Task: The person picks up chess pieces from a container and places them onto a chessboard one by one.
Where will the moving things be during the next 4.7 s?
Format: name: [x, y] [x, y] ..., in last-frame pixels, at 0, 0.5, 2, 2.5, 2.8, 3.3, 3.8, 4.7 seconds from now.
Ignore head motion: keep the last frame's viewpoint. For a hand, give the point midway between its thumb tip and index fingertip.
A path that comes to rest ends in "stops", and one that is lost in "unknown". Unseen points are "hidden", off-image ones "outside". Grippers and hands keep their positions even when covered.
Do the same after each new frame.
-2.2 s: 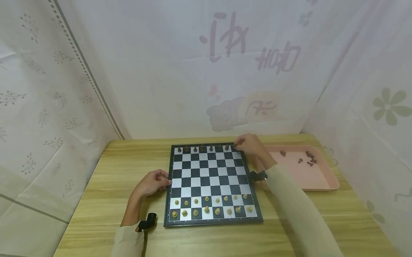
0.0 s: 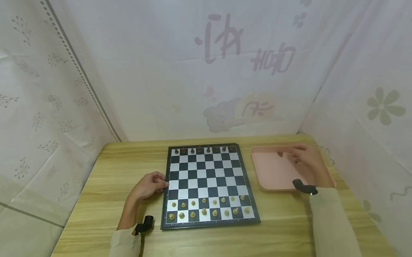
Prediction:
dark chess pawn: [280, 155] [280, 155] [279, 156] [279, 156] [279, 156] [275, 154] [265, 150] [233, 144]
right hand: [298, 148] [294, 153] [288, 157] [287, 158] [287, 159] [284, 156] [272, 150] [241, 146]

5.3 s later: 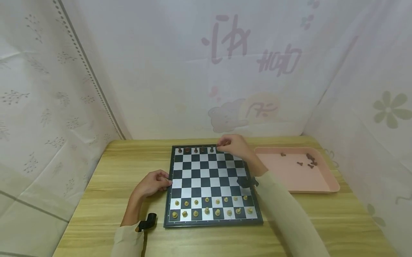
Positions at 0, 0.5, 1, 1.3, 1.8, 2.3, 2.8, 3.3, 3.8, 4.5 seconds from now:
dark chess pawn: [218, 146] [201, 148] [189, 151] [184, 153] [180, 155] [179, 157] stops
right hand: [224, 147] [209, 150] [196, 154] [191, 155] [187, 157] [186, 159] [186, 159] [193, 155] [226, 147] [282, 147]

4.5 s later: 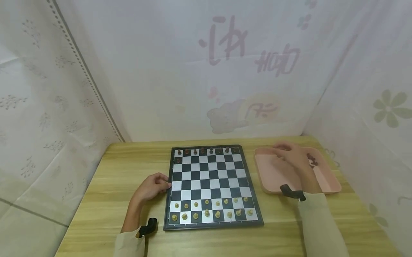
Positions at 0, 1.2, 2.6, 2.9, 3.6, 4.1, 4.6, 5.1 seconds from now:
dark chess pawn: [299, 164] [299, 164] [298, 163] [298, 163] [282, 156] [268, 153] [250, 151] [227, 150]
right hand: [281, 147] [310, 162] [309, 163] [309, 163] [291, 158] [274, 154] [257, 153] [235, 151]

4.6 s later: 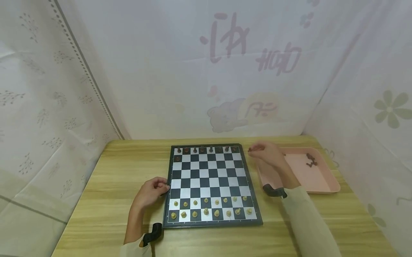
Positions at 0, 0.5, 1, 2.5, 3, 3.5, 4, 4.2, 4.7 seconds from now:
dark chess pawn: [250, 150] [228, 149] [209, 148] [187, 156] stops
right hand: [257, 152] [235, 150] [216, 150] [194, 158] [194, 159] [201, 157] [233, 152] [250, 151] [285, 150]

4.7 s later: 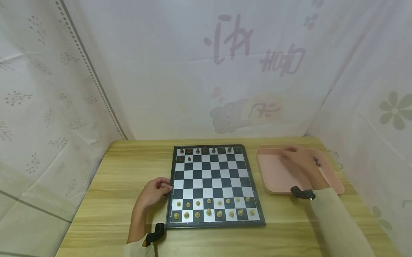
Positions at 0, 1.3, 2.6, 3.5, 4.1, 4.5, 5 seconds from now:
dark chess pawn: hidden [285, 156] [286, 156] [269, 148] [248, 146] [236, 146] [223, 148]
right hand: [288, 151] [297, 158] [295, 158] [276, 150] [256, 147] [243, 148] [230, 148]

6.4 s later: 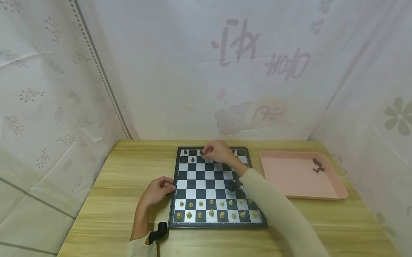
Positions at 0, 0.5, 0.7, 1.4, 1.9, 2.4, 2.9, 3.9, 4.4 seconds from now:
right hand: [210, 157] [208, 159] [208, 159] [208, 160] [211, 159] [250, 149] [307, 154] [327, 170] [322, 167]

